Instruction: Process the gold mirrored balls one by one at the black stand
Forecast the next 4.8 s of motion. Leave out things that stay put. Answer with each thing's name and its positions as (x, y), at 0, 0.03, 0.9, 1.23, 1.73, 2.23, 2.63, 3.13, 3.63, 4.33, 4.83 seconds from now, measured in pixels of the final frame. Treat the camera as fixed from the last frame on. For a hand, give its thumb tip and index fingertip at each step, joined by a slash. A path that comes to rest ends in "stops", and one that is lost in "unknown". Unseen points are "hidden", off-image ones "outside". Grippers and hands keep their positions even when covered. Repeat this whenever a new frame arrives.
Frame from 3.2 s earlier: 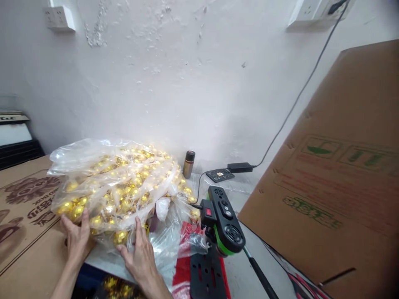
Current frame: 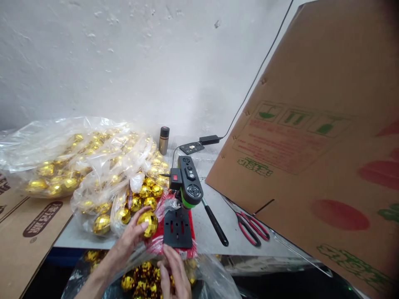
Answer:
gold mirrored ball: (148, 224) (150, 228) (174, 222) (176, 224) (177, 226) (178, 226) (178, 226) (178, 225) (178, 224) hidden hidden
gold mirrored ball: (150, 204) (150, 204) (150, 204) (150, 204) (150, 204) (150, 204) (150, 204) (150, 204) (150, 204) (154, 203) (172, 218)
black-handled drill press lever: (216, 225) (216, 225) (216, 225) (216, 225) (210, 238) (209, 240) (209, 241) (202, 240) (215, 232) (213, 232) (217, 225)
left hand: (148, 221)/(152, 212) (148, 223)/(155, 217) (177, 228)/(174, 213) (178, 229)/(177, 215) (180, 232)/(179, 220) (179, 232)/(180, 220) (179, 233)/(179, 220) (180, 232)/(180, 219) (180, 235)/(178, 218) (160, 204)/(155, 198) (174, 220)/(169, 210)

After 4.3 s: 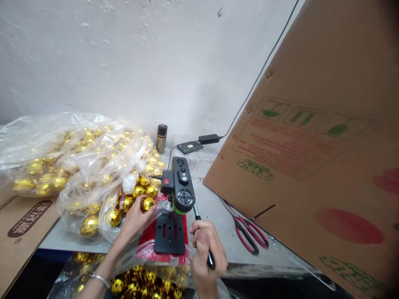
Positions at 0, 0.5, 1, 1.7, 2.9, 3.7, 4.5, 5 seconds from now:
gold mirrored ball: (148, 204) (166, 221) (171, 226) (173, 226) (173, 225) hidden hidden hidden
gold mirrored ball: (152, 192) (152, 192) (152, 192) (152, 192) (152, 192) (152, 192) (166, 221) (171, 225)
black-handled drill press lever: (204, 243) (208, 237) (205, 245) (202, 251) (202, 244) (202, 240) (207, 234) (208, 238)
left hand: (154, 205)/(150, 198) (168, 222)/(163, 211) (174, 234)/(171, 217) (173, 235)/(173, 219) (176, 233)/(172, 215) (153, 198)/(158, 188) (170, 224)/(166, 211) (173, 234)/(170, 216)
right hand: (201, 230)/(191, 247) (203, 221)/(193, 237) (201, 234)/(191, 248) (198, 243)/(187, 250) (197, 237)/(188, 246) (200, 230)/(191, 249) (203, 221)/(192, 238) (203, 224)/(193, 241)

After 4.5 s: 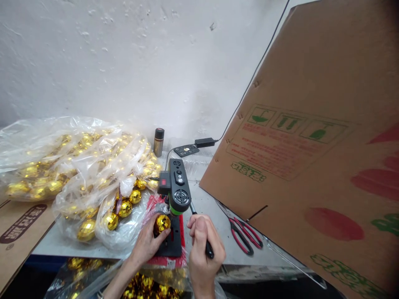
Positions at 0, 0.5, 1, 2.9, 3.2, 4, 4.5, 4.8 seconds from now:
gold mirrored ball: (163, 223) (167, 228) (169, 228) (169, 228) (162, 245) hidden hidden hidden
gold mirrored ball: (135, 197) (135, 197) (135, 197) (135, 197) (135, 197) (152, 202) (164, 223) (165, 227)
black-handled drill press lever: (202, 235) (203, 237) (198, 248) (201, 244) (202, 237) stops
left hand: (167, 227)/(163, 214) (170, 237)/(167, 219) (171, 239)/(171, 222) (173, 241)/(171, 221) (155, 225)/(152, 209) (156, 201)/(154, 196) (167, 232)/(165, 216) (166, 238)/(166, 220)
right hand: (198, 221)/(188, 238) (198, 224)/(189, 241) (195, 242)/(185, 251) (197, 232)/(188, 247) (198, 221)/(190, 240) stops

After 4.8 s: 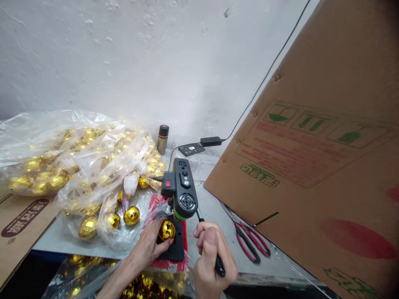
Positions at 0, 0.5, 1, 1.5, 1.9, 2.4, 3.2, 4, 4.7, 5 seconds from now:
gold mirrored ball: (167, 230) (171, 229) (171, 230) (171, 230) (170, 230) (170, 228) (152, 266) hidden hidden hidden
gold mirrored ball: (132, 216) (132, 216) (132, 216) (132, 216) (132, 216) (132, 216) (124, 222) (160, 230) (170, 229) (170, 225)
black-handled drill press lever: (211, 247) (208, 253) (201, 258) (201, 258) (201, 258) (195, 254) (206, 250) (208, 248) (204, 257) (203, 259)
left hand: (167, 239)/(168, 221) (171, 239)/(172, 222) (171, 240)/(172, 223) (172, 240)/(173, 223) (172, 240)/(172, 222) (174, 240)/(173, 222) (134, 215)/(136, 207) (167, 224)/(163, 212) (173, 240)/(170, 222) (174, 242)/(170, 222)
right hand: (205, 230)/(195, 248) (203, 240)/(193, 257) (201, 250)/(187, 258) (198, 252)/(188, 259) (198, 253)/(186, 260) (195, 255)/(182, 260) (202, 235)/(190, 247) (204, 232)/(194, 253) (200, 247)/(189, 262) (199, 253)/(186, 261)

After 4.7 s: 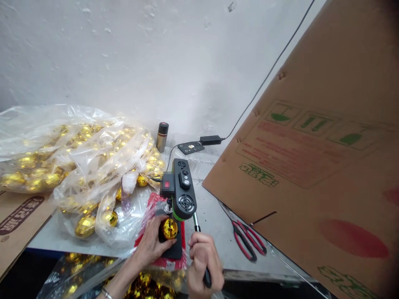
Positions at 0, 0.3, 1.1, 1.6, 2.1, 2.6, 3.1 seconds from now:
gold mirrored ball: (170, 228) (170, 228) (169, 228) (169, 229) (161, 244) hidden hidden
gold mirrored ball: (111, 218) (111, 218) (111, 218) (111, 218) (111, 218) (108, 220) (131, 218)
black-handled drill press lever: (203, 256) (202, 258) (201, 257) (195, 256) (211, 245) (204, 250) (204, 252)
left hand: (171, 238)/(168, 219) (172, 239)/(168, 220) (172, 240)/(169, 221) (172, 241)/(169, 220) (168, 262)/(165, 229) (106, 227)/(115, 214) (133, 218)/(134, 205)
right hand: (199, 246)/(187, 260) (197, 252)/(184, 259) (198, 253)/(185, 259) (193, 251)/(180, 259) (207, 226)/(197, 251) (198, 237)/(189, 254) (200, 238)/(189, 257)

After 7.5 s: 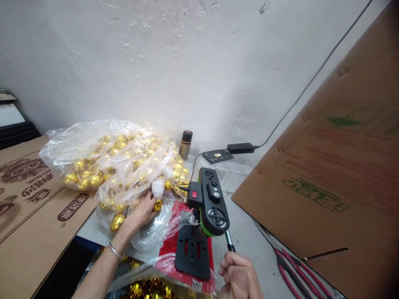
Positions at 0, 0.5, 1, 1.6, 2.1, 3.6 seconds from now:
gold mirrored ball: hidden (174, 229) (190, 238) (194, 243) stops
black-handled drill press lever: (239, 276) (248, 279) (250, 280) (237, 286) (236, 285) (250, 271)
left hand: (150, 211)/(159, 199) (177, 223)/(177, 225) (198, 244)/(191, 227) (194, 252)/(194, 233) (196, 253)/(195, 233) (196, 257)/(192, 231)
right hand: (236, 264)/(219, 283) (242, 256)/(230, 283) (242, 255)/(230, 279) (235, 271)/(218, 283) (234, 274)/(216, 282) (238, 255)/(226, 268)

